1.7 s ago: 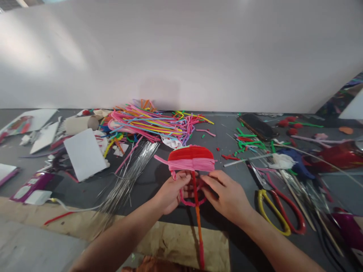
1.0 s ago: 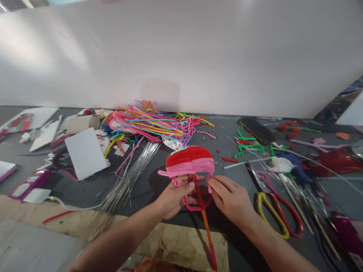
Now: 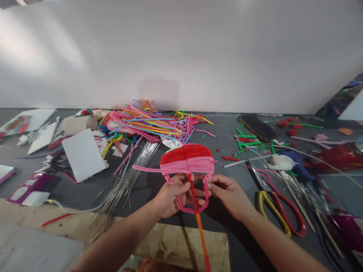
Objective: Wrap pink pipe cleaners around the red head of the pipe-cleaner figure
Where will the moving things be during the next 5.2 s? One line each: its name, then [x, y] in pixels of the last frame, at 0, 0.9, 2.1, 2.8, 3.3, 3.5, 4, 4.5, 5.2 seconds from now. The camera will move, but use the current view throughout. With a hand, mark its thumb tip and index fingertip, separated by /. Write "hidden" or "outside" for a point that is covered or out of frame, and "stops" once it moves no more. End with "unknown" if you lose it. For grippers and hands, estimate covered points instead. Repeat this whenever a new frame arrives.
red and pink pipe-cleaner figure: [188, 165] [190, 168] [185, 163] [185, 164] [187, 165] [186, 165] [183, 162] [185, 163] [181, 160]
left hand: [192, 183]/[195, 180] [196, 185]/[198, 185] [193, 181]/[193, 179] [194, 180]/[194, 179] [194, 181]/[197, 180] [193, 179]/[195, 178] [190, 176]/[191, 175] [193, 180]/[193, 178] [190, 176]/[189, 174]
right hand: [205, 184]/[206, 187] [204, 189]/[202, 186] [210, 183]/[208, 185] [206, 186]/[202, 185] [206, 187]/[205, 191] [205, 188]/[203, 179] [205, 185]/[202, 177] [207, 182]/[205, 183] [205, 185]/[200, 177]

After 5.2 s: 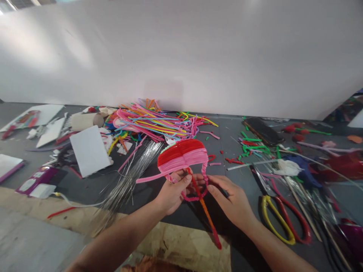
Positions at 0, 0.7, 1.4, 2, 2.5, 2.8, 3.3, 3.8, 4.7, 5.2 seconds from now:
red and pink pipe-cleaner figure: [185, 160] [190, 163] [201, 177] [203, 177] [208, 171] [209, 171] [209, 170] [215, 197] [199, 189] [200, 188]
left hand: [195, 176]/[193, 174] [195, 179]/[195, 178] [210, 203]/[207, 191] [198, 176]/[199, 173] [186, 167]/[191, 164] [185, 167]/[188, 164] [182, 164]/[183, 167] [190, 171]/[187, 176] [189, 175]/[189, 167] [191, 179]/[194, 183]
right hand: [209, 186]/[204, 178] [216, 178]/[212, 185] [208, 186]/[204, 185] [207, 183]/[204, 183] [229, 167]/[226, 158] [222, 175]/[215, 174] [225, 175]/[218, 176] [236, 163]/[209, 171] [200, 202]/[194, 190] [201, 199]/[195, 190]

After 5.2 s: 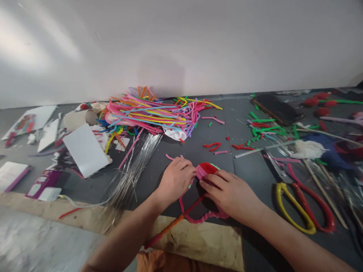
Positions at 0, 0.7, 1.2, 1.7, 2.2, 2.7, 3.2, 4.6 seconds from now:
red and pink pipe-cleaner figure: [204, 180] [206, 188] [213, 193] [210, 191] [213, 191] [212, 190] [211, 191] [215, 195]
left hand: [194, 172]/[197, 175] [197, 170]/[202, 169] [197, 171]/[200, 171] stops
right hand: [207, 192]/[199, 183] [202, 201]/[197, 177] [252, 246]/[232, 214] [209, 225]/[207, 191] [242, 230]/[230, 207] [222, 232]/[211, 209] [223, 222]/[212, 204] [225, 186]/[228, 182]

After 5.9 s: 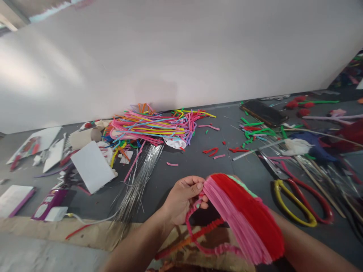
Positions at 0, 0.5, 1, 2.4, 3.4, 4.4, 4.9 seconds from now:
red and pink pipe-cleaner figure: [233, 217] [228, 210] [226, 207] [214, 177] [210, 182] [195, 165] [197, 169]
left hand: [204, 183]/[204, 185] [207, 187]/[205, 182] [204, 182]/[203, 182] [191, 170]/[189, 178] [192, 170]/[187, 178] [185, 163]/[185, 170] [191, 169]/[189, 177]

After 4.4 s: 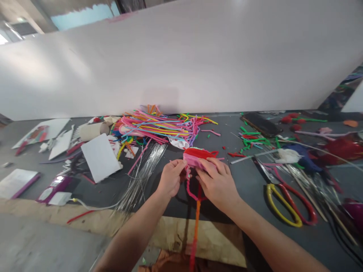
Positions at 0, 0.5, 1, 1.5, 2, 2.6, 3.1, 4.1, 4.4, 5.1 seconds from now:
red and pink pipe-cleaner figure: [197, 162] [199, 165] [206, 166] [214, 167] [203, 163] [201, 167] [193, 154] [194, 149] [195, 150] [189, 152]
left hand: [189, 159]/[188, 166] [194, 165]/[192, 172] [200, 173]/[198, 171] [199, 171]/[199, 171] [197, 169]/[197, 167] [203, 178]/[207, 176] [182, 159]/[182, 158] [182, 162]/[184, 160] [183, 162]/[184, 162] [176, 155]/[179, 160]
right hand: [199, 176]/[194, 169] [205, 172]/[203, 173] [208, 172]/[205, 173] [202, 180]/[195, 180] [201, 179]/[196, 174] [204, 171]/[201, 163] [200, 181]/[209, 194] [199, 178]/[194, 178] [199, 181]/[193, 181] [202, 182]/[198, 192]

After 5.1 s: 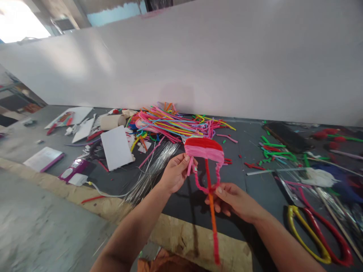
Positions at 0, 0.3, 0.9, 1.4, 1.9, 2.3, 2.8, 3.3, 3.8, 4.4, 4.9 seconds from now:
red and pink pipe-cleaner figure: [205, 154] [212, 165] [218, 170] [219, 170] [222, 172] [228, 174] [221, 169] [219, 162] [218, 161] [221, 160] [223, 163]
left hand: [192, 156]/[193, 161] [206, 169]/[206, 171] [217, 182]/[215, 177] [217, 180]/[212, 181] [214, 175]/[213, 179] [213, 176]/[211, 182] [211, 174]/[208, 178] [206, 169]/[205, 172] [206, 170]/[202, 170] [205, 167]/[202, 171] [210, 177]/[208, 175]
right hand: [215, 188]/[208, 197] [215, 188]/[219, 180] [224, 183]/[217, 177] [225, 181]/[219, 181] [222, 183]/[218, 181] [215, 187]/[210, 184] [204, 196]/[206, 182] [239, 163]/[235, 158] [232, 167]/[228, 166] [237, 165]/[234, 166] [239, 164]/[235, 165]

